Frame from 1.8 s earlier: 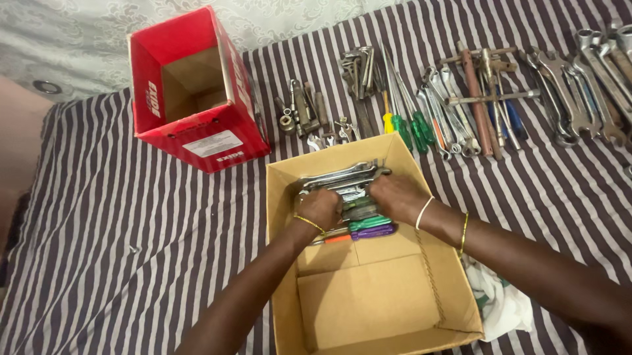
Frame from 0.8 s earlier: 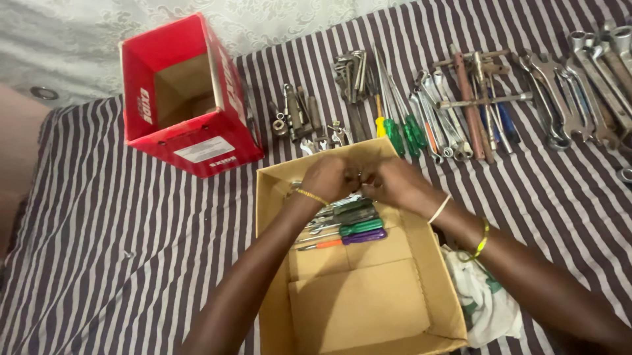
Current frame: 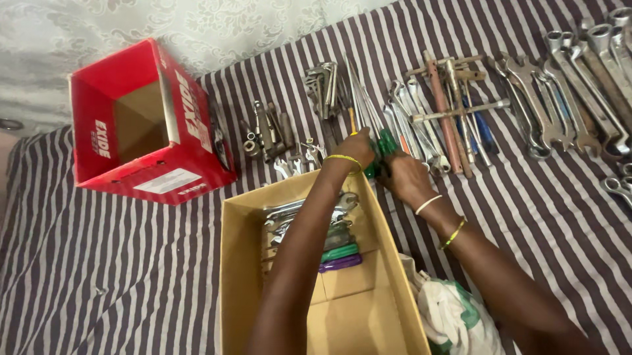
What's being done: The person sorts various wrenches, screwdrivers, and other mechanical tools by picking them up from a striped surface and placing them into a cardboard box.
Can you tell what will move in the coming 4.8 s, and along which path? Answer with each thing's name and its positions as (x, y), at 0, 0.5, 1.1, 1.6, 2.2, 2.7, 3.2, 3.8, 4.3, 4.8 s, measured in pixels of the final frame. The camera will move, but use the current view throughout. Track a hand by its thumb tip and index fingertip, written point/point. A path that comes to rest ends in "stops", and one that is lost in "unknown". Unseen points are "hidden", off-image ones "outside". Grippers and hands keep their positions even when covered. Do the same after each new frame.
long green-handled screwdriver: (374, 116) (371, 116) (375, 115) (369, 108) (388, 101) (386, 112) (351, 148) (315, 211) (319, 198) (370, 96)
left hand: (368, 149)/(368, 132) (365, 152)/(372, 146) (365, 153)/(372, 143) (367, 154)/(372, 142) (368, 145)/(374, 137) (367, 144)/(373, 134) (351, 166)/(352, 137) (301, 218)/(305, 212) (301, 211)/(305, 207) (307, 125)/(310, 95)
right hand: (382, 180)/(388, 168) (386, 174)/(387, 174) (378, 174)/(390, 163) (387, 146)/(388, 150) (398, 135)/(406, 125) (419, 128)/(407, 137) (430, 158)/(415, 154) (364, 205)/(353, 192) (368, 173)/(356, 165) (395, 153)/(404, 139)

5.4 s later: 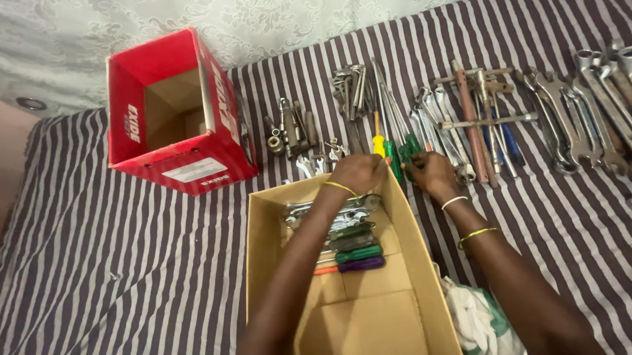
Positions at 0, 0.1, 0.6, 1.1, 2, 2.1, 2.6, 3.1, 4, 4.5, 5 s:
shiny silver hex key: hidden hidden (359, 81) (359, 81) (367, 80) (368, 79) (367, 81) (366, 77) (347, 177) (360, 282) (356, 283)
left hand: (387, 159)/(376, 168) (382, 158)/(371, 167) (320, 150)/(319, 148) (332, 140)/(331, 137) (355, 112)/(352, 82) (355, 113)/(351, 81) (356, 110)/(348, 79) (359, 94)/(355, 80) (359, 185)/(363, 175) (344, 292)/(345, 266) (345, 277)/(341, 274)
right hand: (404, 166)/(414, 160) (401, 167)/(413, 156) (394, 149)/(401, 139) (357, 103)/(359, 103) (364, 95)/(366, 100) (364, 94)/(366, 100) (367, 96)/(368, 99) (378, 93)/(375, 94) (367, 208)/(367, 195) (368, 286)/(366, 281) (369, 283)/(368, 281)

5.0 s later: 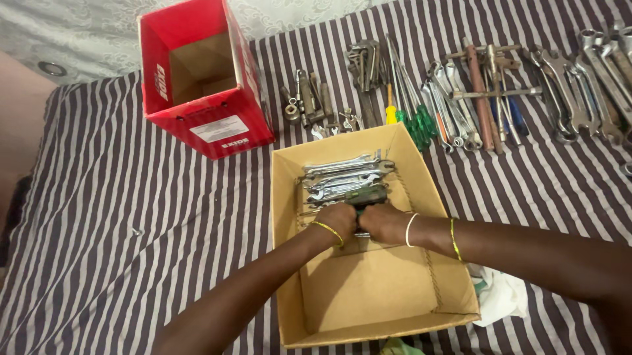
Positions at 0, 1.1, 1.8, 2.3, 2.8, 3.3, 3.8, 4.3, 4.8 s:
rusty brown hex key: hidden hidden hidden hidden hidden (375, 39) (373, 41) (378, 31) (361, 98)
left hand: (351, 227)/(347, 226) (360, 98)/(363, 92) (367, 76)/(364, 52) (363, 77)/(358, 50) (363, 75)/(359, 47) (362, 78)/(360, 51) (363, 77)/(363, 52) (361, 71)/(357, 47) (349, 108)/(351, 103)
right hand: (374, 233)/(373, 232) (379, 90)/(378, 91) (374, 64)/(375, 61) (370, 67)/(373, 56) (371, 68)/(370, 50) (371, 56)/(379, 47) (369, 53)/(376, 54) (376, 38)/(378, 40) (381, 112)/(378, 110)

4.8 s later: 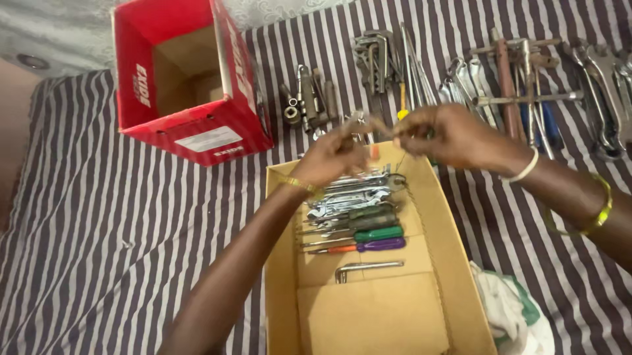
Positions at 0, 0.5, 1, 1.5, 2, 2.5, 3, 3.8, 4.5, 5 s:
rusty brown hex key: (380, 126) (364, 256) (368, 265) stops
large dark hex key: (382, 59) (382, 59) (382, 59) (382, 59) (382, 59) (388, 60) (386, 55) (380, 73) (366, 250) (364, 256)
left hand: (367, 142)/(367, 131) (349, 260)/(351, 256) (350, 260)/(350, 260) (359, 231)/(349, 223) (381, 83)/(378, 68) (381, 92)/(372, 70) (376, 84)/(378, 66) (333, 44)/(360, 65) (343, 257)/(342, 251) (336, 259)/(337, 251)
right hand: (405, 146)/(400, 141) (379, 260)/(375, 257) (383, 258)/(380, 262) (378, 240)/(374, 241) (395, 81)/(397, 76) (382, 88)/(394, 80) (384, 66)/(383, 74) (420, 97)/(413, 97) (405, 256)/(402, 255) (395, 253)/(382, 245)

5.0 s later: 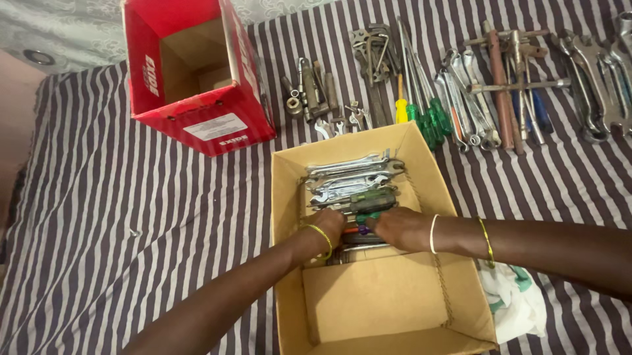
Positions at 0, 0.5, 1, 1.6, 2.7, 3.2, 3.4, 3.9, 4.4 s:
large rusty hex key: hidden hidden (389, 43) (378, 37) (373, 28) (373, 63) (373, 122) (363, 225) (360, 238)
left hand: (331, 239)/(332, 233) (331, 241)/(331, 232) (355, 116)/(359, 114) (337, 91)/(326, 66) (346, 91)/(341, 72) (322, 51)/(338, 56) (352, 131)/(352, 124) (341, 230)/(333, 224) (337, 245)/(332, 234)
right hand: (387, 230)/(374, 223) (385, 234)/(379, 233) (381, 195)/(369, 192) (369, 67)/(372, 64) (372, 51)/(376, 55) (402, 91)/(398, 98) (409, 142)/(402, 141) (393, 227)/(393, 224) (390, 232)/(387, 233)

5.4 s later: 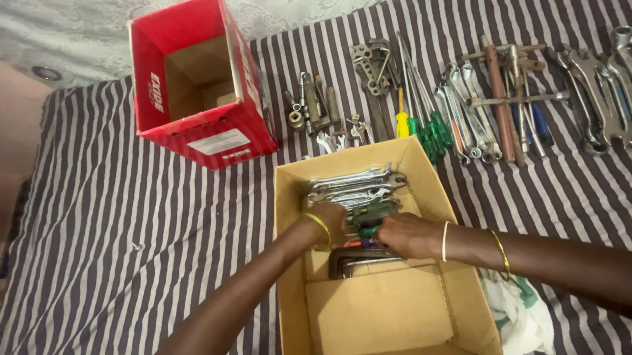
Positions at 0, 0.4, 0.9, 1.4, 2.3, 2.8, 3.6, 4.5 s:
left hand: (347, 238)/(336, 236) (349, 136)/(345, 143) (351, 143)/(342, 159) (346, 134)/(340, 129) (349, 111)/(350, 97) (354, 109)/(353, 100) (357, 106)/(354, 98) (356, 103)/(353, 99)
right hand: (389, 246)/(389, 246) (379, 150)/(375, 141) (397, 152)/(380, 145) (383, 140)/(382, 141) (383, 84)/(382, 81) (372, 85)/(382, 80) (380, 76)/(377, 80) (365, 60)/(379, 81)

